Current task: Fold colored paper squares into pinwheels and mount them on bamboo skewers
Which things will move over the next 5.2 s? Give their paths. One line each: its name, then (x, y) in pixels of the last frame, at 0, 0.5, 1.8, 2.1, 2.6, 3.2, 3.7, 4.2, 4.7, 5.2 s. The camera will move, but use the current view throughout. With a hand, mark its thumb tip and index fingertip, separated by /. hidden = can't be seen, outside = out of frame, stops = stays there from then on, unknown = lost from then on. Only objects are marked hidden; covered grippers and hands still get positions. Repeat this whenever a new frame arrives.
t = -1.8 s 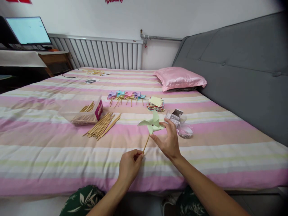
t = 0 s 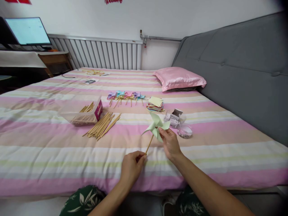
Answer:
light green paper pinwheel on skewer: (156, 128) (158, 129) (143, 123) (140, 122) (141, 122) (142, 122) (143, 122) (142, 122) (142, 122) (144, 120)
left hand: (145, 156)/(147, 158) (146, 158)/(148, 159) (143, 153)/(145, 153) (143, 152)/(143, 150) (143, 152)/(144, 151) (143, 153)/(144, 152) (143, 153)/(144, 152) (143, 153)/(144, 152) (144, 153)/(144, 152) (144, 153)/(145, 154)
right hand: (159, 128)/(157, 127) (158, 129)/(158, 127) (162, 127)/(155, 127) (152, 134)/(148, 134) (141, 146)/(142, 145) (141, 146)/(142, 145) stops

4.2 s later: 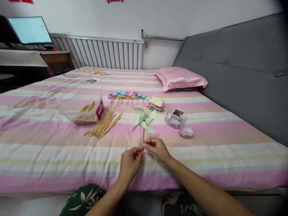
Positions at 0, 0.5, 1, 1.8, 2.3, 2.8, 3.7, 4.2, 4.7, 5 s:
light green paper pinwheel on skewer: (144, 121) (144, 121) (146, 119) (142, 117) (149, 112) (135, 97) (132, 94) stops
left hand: (144, 152)/(145, 151) (145, 152)/(145, 152) (145, 152)/(146, 154) (143, 151)/(144, 151) (140, 156)/(142, 153) (137, 161)/(137, 156) (137, 161)/(139, 152) (138, 161)/(141, 152) (136, 159)/(139, 152) (134, 156)/(138, 152)
right hand: (142, 145)/(143, 145) (142, 145)/(143, 146) (143, 143)/(144, 144) (141, 146)/(141, 148) (146, 135)/(147, 136) (139, 109)/(139, 110) (133, 100)/(135, 101) unknown

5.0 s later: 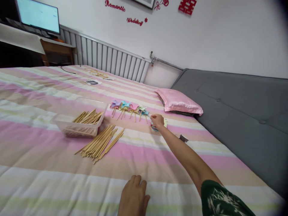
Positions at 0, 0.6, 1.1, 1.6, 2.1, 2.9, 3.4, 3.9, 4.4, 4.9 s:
pale yellow paper square: (165, 122) (165, 122) (165, 122) (165, 122) (165, 122) (165, 122) (160, 120) (163, 119) (169, 116) (159, 195)
left hand: (144, 196)/(147, 189) (144, 193)/(146, 190) (144, 191)/(146, 190) (144, 190)/(146, 189) (143, 191)/(146, 190) (143, 191)/(146, 190) (143, 191)/(146, 191) (144, 190)/(146, 190) (145, 188)/(145, 189) (130, 177)/(133, 171)
right hand: (151, 117)/(151, 117) (161, 123)/(162, 122) (162, 124)/(163, 122) (163, 124)/(164, 122) (158, 122)/(160, 121) (158, 123)/(160, 122) (160, 124)/(161, 123) (165, 121)/(166, 120) (172, 119)/(168, 115) (173, 185)/(160, 173)

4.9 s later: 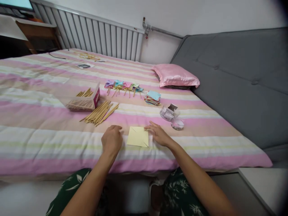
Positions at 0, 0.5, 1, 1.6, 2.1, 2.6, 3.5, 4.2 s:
pale yellow paper square: (138, 137) (146, 136) (146, 136) (146, 136) (143, 137) (163, 125) (145, 130) (145, 131)
left hand: (118, 131)/(122, 128) (144, 142)/(144, 131) (142, 147)/(141, 132) (142, 148)/(132, 129) (134, 136)/(128, 128) (135, 125)/(134, 117) unknown
right hand: (154, 135)/(144, 129) (143, 137)/(145, 126) (137, 140)/(141, 129) (139, 140)/(146, 129) (143, 130)/(142, 123) (165, 122)/(161, 120) (147, 130)/(147, 131) (154, 147)/(153, 133)

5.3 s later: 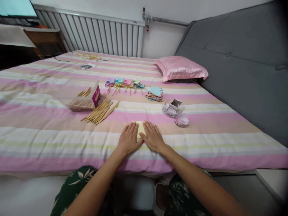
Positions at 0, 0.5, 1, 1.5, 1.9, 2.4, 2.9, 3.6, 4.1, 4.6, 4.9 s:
pale yellow paper square: (141, 130) (141, 130) (141, 129) (140, 128) (136, 134) (136, 135) (137, 138) (136, 136) (134, 135) (134, 136) (133, 133)
left hand: (143, 138)/(139, 125) (144, 138)/(138, 125) (127, 123)/(125, 120) (129, 122)/(137, 123) (136, 129)/(138, 128) (135, 130)/(137, 129) (138, 133)/(140, 133) (137, 132)/(138, 129) (136, 131)/(136, 128) (137, 131)/(137, 130) (137, 133)/(136, 129)
right hand: (140, 134)/(143, 123) (141, 132)/(144, 123) (148, 130)/(150, 123) (149, 131)/(150, 119) (149, 130)/(146, 121) (149, 140)/(143, 136) (149, 142)/(144, 143) (149, 141)/(143, 128) (146, 141)/(142, 140) (145, 142)/(140, 144) (149, 140)/(140, 139)

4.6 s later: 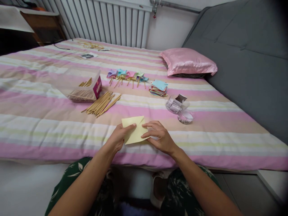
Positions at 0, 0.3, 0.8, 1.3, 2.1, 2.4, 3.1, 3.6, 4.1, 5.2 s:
pale yellow paper square: (136, 130) (135, 127) (135, 123) (143, 124) (138, 139) (136, 134) (139, 137) (142, 138) stops
left hand: (138, 126)/(139, 124) (139, 127)/(138, 123) (134, 126)/(137, 120) (135, 123)/(125, 108) (141, 131)/(141, 131) (138, 127)/(138, 127) (141, 130)/(141, 131) (143, 135)/(144, 133) (144, 135)/(145, 134) (145, 136)/(144, 132)
right hand: (146, 137)/(142, 138) (151, 135)/(141, 133) (150, 127)/(145, 125) (150, 128)/(149, 127) (149, 132)/(149, 116) (154, 133)/(145, 129) (148, 138)/(148, 139) (148, 136)/(151, 140) (148, 137)/(150, 140) (147, 136)/(149, 134)

